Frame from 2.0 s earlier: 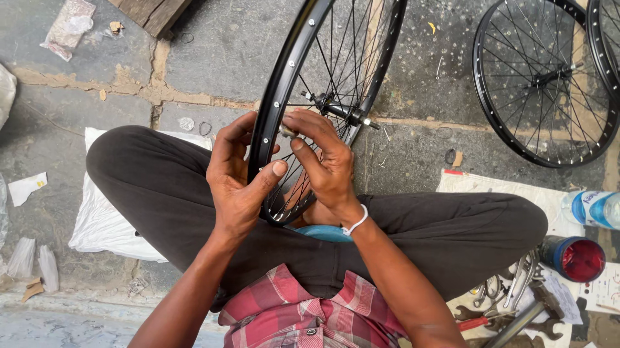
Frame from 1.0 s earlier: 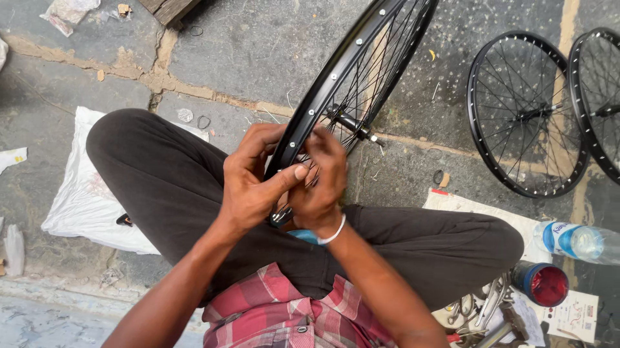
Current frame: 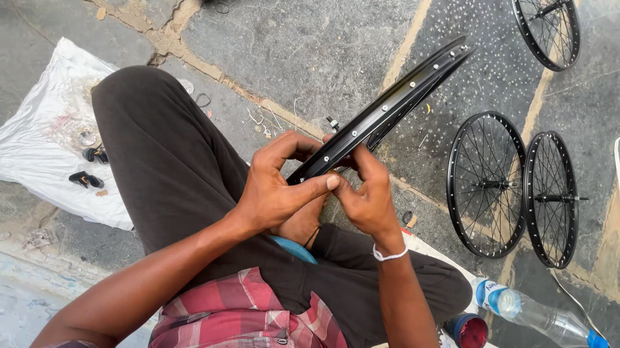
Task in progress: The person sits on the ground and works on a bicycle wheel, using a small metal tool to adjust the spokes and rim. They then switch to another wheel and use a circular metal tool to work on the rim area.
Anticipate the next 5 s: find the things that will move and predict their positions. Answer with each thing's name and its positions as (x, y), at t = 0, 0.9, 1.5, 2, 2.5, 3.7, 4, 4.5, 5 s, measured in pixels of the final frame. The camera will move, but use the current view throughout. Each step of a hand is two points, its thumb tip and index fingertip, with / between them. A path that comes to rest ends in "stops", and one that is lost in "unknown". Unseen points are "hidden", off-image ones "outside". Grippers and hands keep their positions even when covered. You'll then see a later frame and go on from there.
black spoked bicycle wheel: (368, 126) (373, 125) (373, 136) (372, 131) (364, 131) (365, 131) (369, 126) (372, 122) (372, 138)
left hand: (333, 181)/(323, 152) (338, 179)/(334, 138) (326, 192)/(316, 150) (328, 184)/(315, 149) (341, 169)/(336, 135) (329, 195)/(317, 167) (331, 187)/(325, 152) (329, 178)/(321, 150) (336, 195)/(325, 172)
right hand: (324, 174)/(330, 141) (337, 156)/(351, 146) (334, 176)/(337, 151) (314, 168)/(338, 163) (341, 177)/(363, 166) (339, 189)/(322, 157) (328, 176)/(349, 159) (320, 173)/(342, 171) (334, 184)/(333, 157)

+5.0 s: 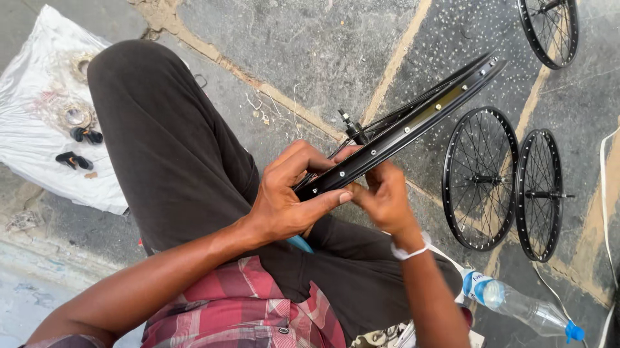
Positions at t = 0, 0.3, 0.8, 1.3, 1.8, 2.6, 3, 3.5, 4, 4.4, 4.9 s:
black spoked bicycle wheel: (386, 137) (378, 136) (394, 130) (396, 128) (390, 115) (385, 122) (389, 129) (388, 130) (392, 129) (395, 129) (385, 129)
small round metal spoke wrench: hidden hidden (354, 169) hidden hidden hidden hidden (348, 167) (349, 174) (350, 172) (366, 161)
left hand: (346, 193)/(335, 169) (351, 187)/(348, 141) (349, 174)/(337, 132) (358, 181)/(359, 141) (349, 170)/(346, 136) (344, 175)/(337, 140) (352, 182)/(352, 150) (347, 176)/(343, 135) (343, 184)/(332, 141) (343, 183)/(329, 147) (354, 152)/(347, 120)
right hand: (341, 181)/(340, 153) (337, 176)/(343, 158) (345, 165)/(350, 130) (339, 167)/(355, 150) (352, 158)/(375, 143) (339, 147)/(352, 141) (334, 171)/(349, 159) (342, 172)/(346, 153) (343, 179)/(350, 140) (335, 162)/(352, 151) (363, 173)/(378, 161)

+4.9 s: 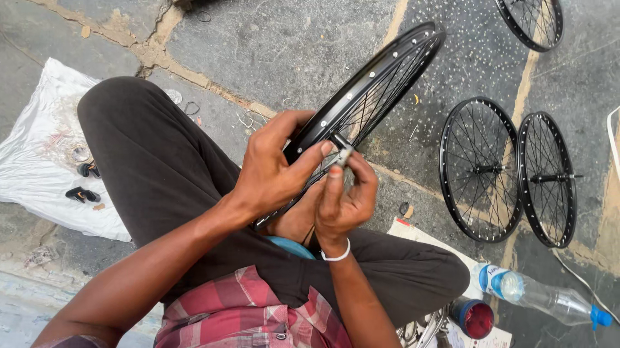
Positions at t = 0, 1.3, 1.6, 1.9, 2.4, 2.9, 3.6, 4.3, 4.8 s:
black spoked bicycle wheel: (351, 124) (356, 127) (353, 130) (359, 129) (349, 125) (364, 120) (352, 125) (353, 122) (362, 121)
left hand: (324, 148)/(315, 119) (327, 187)/(314, 164) (327, 187)/(321, 150) (329, 189)/(317, 162) (330, 176)/(317, 137) (324, 174)/(313, 130) (321, 187)/(307, 159) (326, 185)/(320, 146) (325, 185)/(310, 151)
right hand: (340, 169)/(354, 156) (329, 170)/(337, 154) (310, 184)/(333, 171) (334, 185)/(327, 157) (324, 167)/(320, 160) (333, 165)/(341, 155) (320, 178)/(319, 148) (325, 171)/(346, 154) (318, 157)/(336, 154)

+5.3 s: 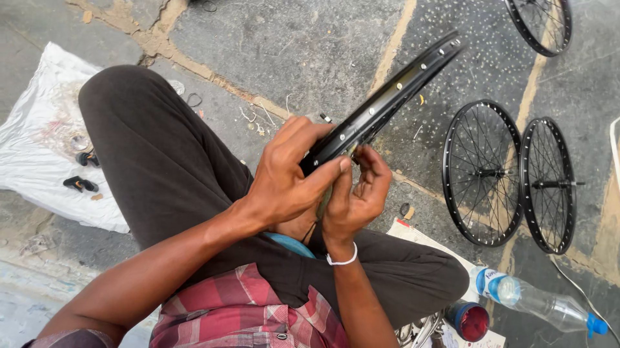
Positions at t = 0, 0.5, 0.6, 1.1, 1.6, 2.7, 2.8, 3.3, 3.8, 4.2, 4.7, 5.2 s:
black spoked bicycle wheel: (363, 121) (368, 126) (370, 124) (373, 125) (385, 122) (368, 120) (371, 119) (375, 125) (364, 123) (364, 127) (363, 119) (376, 120)
left hand: (342, 164)/(335, 132) (331, 186)/(319, 155) (332, 189)/(322, 152) (331, 186)/(319, 146) (330, 187)/(321, 150) (333, 153)/(326, 122) (330, 170)/(324, 137) (324, 192)/(313, 156) (326, 185)/(316, 154) (332, 188)/(320, 150) (342, 162)/(338, 118) (340, 165)/(326, 136)
right hand: (347, 165)/(365, 153) (323, 177)/(322, 143) (324, 177)/(329, 145) (331, 170)/(343, 155) (322, 179)/(323, 143) (342, 170)/(359, 158) (337, 164)/(352, 150) (320, 165)/(337, 160) (322, 183)/(326, 151) (335, 176)/(360, 159) (349, 157)/(362, 140) (332, 158)/(341, 121)

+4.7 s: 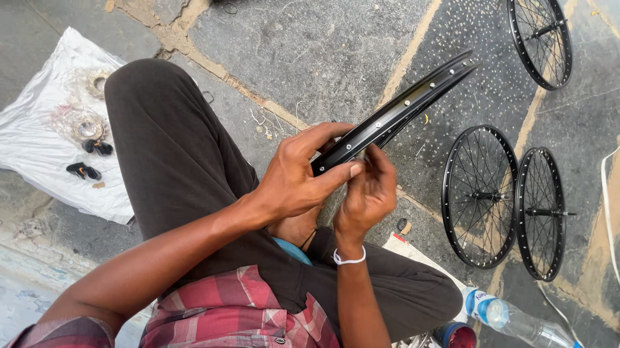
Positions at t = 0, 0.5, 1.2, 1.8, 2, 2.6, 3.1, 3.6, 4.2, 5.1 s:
black spoked bicycle wheel: (376, 130) (387, 132) (376, 135) (373, 138) (374, 133) (369, 137) (374, 143) (381, 139) (381, 129) (378, 146)
small round metal spoke wrench: hidden (354, 171) (370, 151) hidden hidden hidden hidden hidden (361, 164) hidden
left hand: (353, 170)/(351, 128) (351, 173)/(338, 145) (365, 148)/(356, 115) (338, 187)/(329, 156) (336, 184)/(331, 154) (346, 187)/(349, 153) (348, 188)/(350, 146) (347, 191)/(339, 164) (352, 165)/(350, 129) (340, 195)/(346, 157)
right hand: (356, 166)/(369, 151) (341, 166)/(351, 131) (363, 159)/(375, 152) (339, 177)/(333, 146) (338, 183)/(333, 144) (345, 173)/(359, 163) (329, 178)/(355, 169) (352, 180)/(349, 153) (356, 169)/(369, 160) (333, 190)/(347, 171)

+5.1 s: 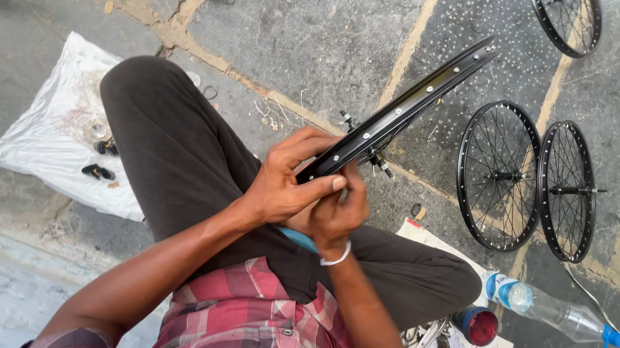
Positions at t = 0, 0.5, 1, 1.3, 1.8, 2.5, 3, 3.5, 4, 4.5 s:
black spoked bicycle wheel: (378, 130) (380, 131) (380, 127) (383, 129) (396, 122) (400, 123) (379, 130) (380, 132) (380, 136) (390, 118)
small round metal spoke wrench: hidden hidden hidden hidden (378, 163) (360, 167) hidden hidden hidden hidden
left hand: (339, 184)/(344, 144) (343, 178)/(330, 142) (339, 185)/(335, 150) (344, 184)/(339, 143) (374, 164)/(370, 133) (344, 175)/(332, 143) (347, 180)/(339, 156) (349, 186)/(348, 142) (353, 185)/(349, 143) (348, 172)/(339, 132)
right hand: (335, 179)/(348, 159) (323, 161)/(349, 163) (346, 178)/(337, 150) (341, 158)/(363, 158) (369, 177)/(382, 169) (337, 155)/(360, 149) (351, 169)/(361, 151) (349, 174)/(371, 144) (339, 168)/(355, 159) (349, 159)/(356, 135)

